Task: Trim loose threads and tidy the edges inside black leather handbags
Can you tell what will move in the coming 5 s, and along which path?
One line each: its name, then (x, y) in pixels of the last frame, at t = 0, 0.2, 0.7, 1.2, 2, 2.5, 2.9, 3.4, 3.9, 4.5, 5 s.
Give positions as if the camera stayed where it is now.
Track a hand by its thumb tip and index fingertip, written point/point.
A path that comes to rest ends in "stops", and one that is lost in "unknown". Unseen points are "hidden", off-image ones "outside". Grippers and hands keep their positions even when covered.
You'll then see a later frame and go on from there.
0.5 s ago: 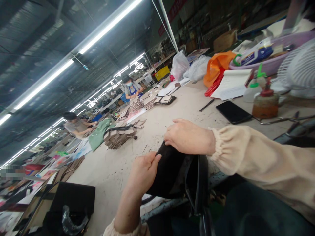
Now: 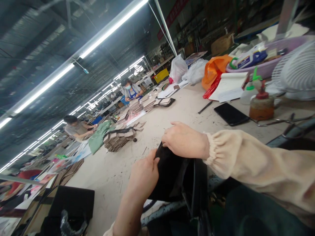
black leather handbag: (179, 178) (180, 178) (180, 174) (179, 174) (179, 172) (180, 175) (180, 174) (180, 171) (181, 172) (183, 173) (182, 170)
left hand: (157, 159)/(159, 156) (163, 155)/(161, 154) (161, 150)/(158, 161) (163, 150)/(157, 161) (164, 152)/(160, 161) (164, 153)/(162, 156) (163, 142)/(165, 146) (165, 144)/(166, 148) (166, 144)/(166, 150) (168, 141)/(167, 146) (163, 137)/(162, 143)
right hand: (164, 143)/(168, 145) (164, 143)/(168, 145) (170, 143)/(173, 144) (168, 139)/(172, 140) (168, 138)/(167, 135) (167, 138)/(169, 140) (171, 138)/(166, 138) (173, 132)/(170, 131) (172, 133)/(175, 136) (170, 131)/(173, 135) (189, 126)/(183, 115)

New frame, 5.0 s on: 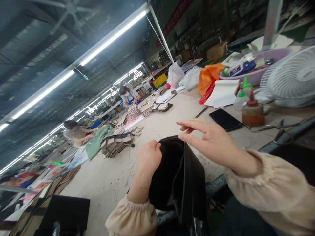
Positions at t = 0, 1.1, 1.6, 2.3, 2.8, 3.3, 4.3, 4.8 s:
black leather handbag: (177, 178) (174, 183) (173, 179) (172, 190) (170, 187) (168, 186) (166, 187) (164, 183)
left hand: (158, 144)/(158, 150) (147, 165)/(144, 175) (154, 151)/(150, 161) (145, 189)/(148, 206) (158, 164)/(157, 156) (157, 157)/(154, 164) stops
right hand: (181, 135)/(176, 124) (185, 163)/(181, 148) (187, 191)/(189, 147) (188, 149)/(175, 136) (171, 155)/(165, 143) (167, 155)/(164, 153) (166, 154)/(168, 157) (161, 150)/(169, 154)

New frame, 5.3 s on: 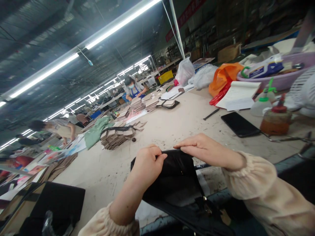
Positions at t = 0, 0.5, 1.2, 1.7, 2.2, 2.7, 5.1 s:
black leather handbag: (174, 185) (172, 186) (167, 184) (166, 184) (165, 185) (173, 180) (173, 179)
left hand: (164, 155)/(160, 164) (163, 154)/(159, 163) (156, 154)/(152, 162) (156, 153)/(153, 160) (155, 159)/(149, 165) (160, 149)/(154, 157) (158, 149)/(155, 157)
right hand: (180, 149)/(175, 154) (171, 155)/(166, 151) (169, 151)/(170, 153) (168, 150)/(171, 152) (164, 152)/(171, 155) (178, 144)/(185, 149) (173, 154)/(178, 149)

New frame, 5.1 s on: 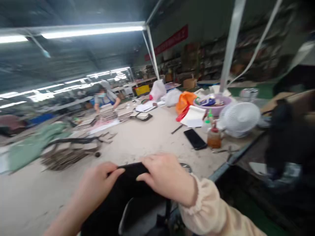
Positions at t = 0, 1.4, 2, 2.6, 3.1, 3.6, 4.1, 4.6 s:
black leather handbag: (134, 206) (144, 205) (144, 206) (143, 210) (145, 211) (146, 212) (147, 213) (149, 212)
left hand: (121, 170)/(115, 181) (124, 166)/(120, 176) (124, 165)/(119, 176) (123, 169)/(118, 179) (123, 180)/(117, 176) (120, 173)/(115, 181) (122, 170)/(116, 179) (122, 168)/(117, 178)
right hand: (136, 176)/(143, 168) (144, 164)/(149, 169) (144, 165)/(149, 169) (136, 164)/(139, 171) (137, 166)/(140, 173) (136, 168)/(139, 175) (135, 170)/(139, 176) (134, 172)/(139, 175)

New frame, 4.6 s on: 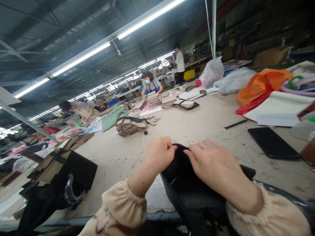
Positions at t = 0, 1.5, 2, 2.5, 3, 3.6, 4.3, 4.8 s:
black leather handbag: (203, 191) (213, 194) (214, 196) stops
left hand: (176, 146)/(171, 151) (175, 156)/(177, 145) (178, 159)/(177, 159) (177, 152)/(169, 161) (183, 154)/(181, 153) (180, 150)/(175, 157) (179, 151)/(177, 155) (179, 151)/(181, 150)
right hand: (189, 151)/(193, 157) (200, 146)/(199, 152) (199, 148)/(198, 154) (196, 146)/(197, 153) (196, 146)/(197, 152) (195, 148)/(195, 154) (191, 150)/(191, 151) (191, 149)/(191, 152)

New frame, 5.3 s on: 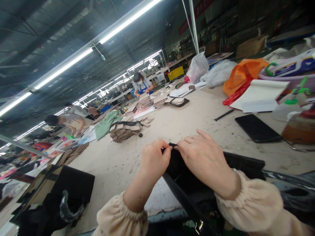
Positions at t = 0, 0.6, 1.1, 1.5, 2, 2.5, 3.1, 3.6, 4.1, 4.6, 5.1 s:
black leather handbag: (206, 190) (205, 191) (207, 187) (206, 186) (206, 185) (206, 186) (199, 198) (205, 211) (185, 227) (177, 211) (183, 212)
left hand: (169, 148)/(169, 150) (170, 146)/(171, 153) (174, 150)/(172, 155) (173, 150)/(173, 156) (174, 147)/(173, 154) (170, 160)/(164, 145) (156, 166)/(153, 158) (153, 166)/(151, 168) (154, 162)/(153, 164) (153, 158)/(152, 166) (166, 152)/(169, 149)
right hand: (181, 147)/(182, 152) (180, 146)/(181, 150) (180, 144)/(181, 143) (181, 143)/(181, 144) (182, 143)/(182, 142) (182, 143)/(183, 149) (177, 152)/(182, 157) (175, 163)/(184, 161) (174, 161)/(189, 177) (173, 153)/(183, 161) (174, 152)/(184, 161)

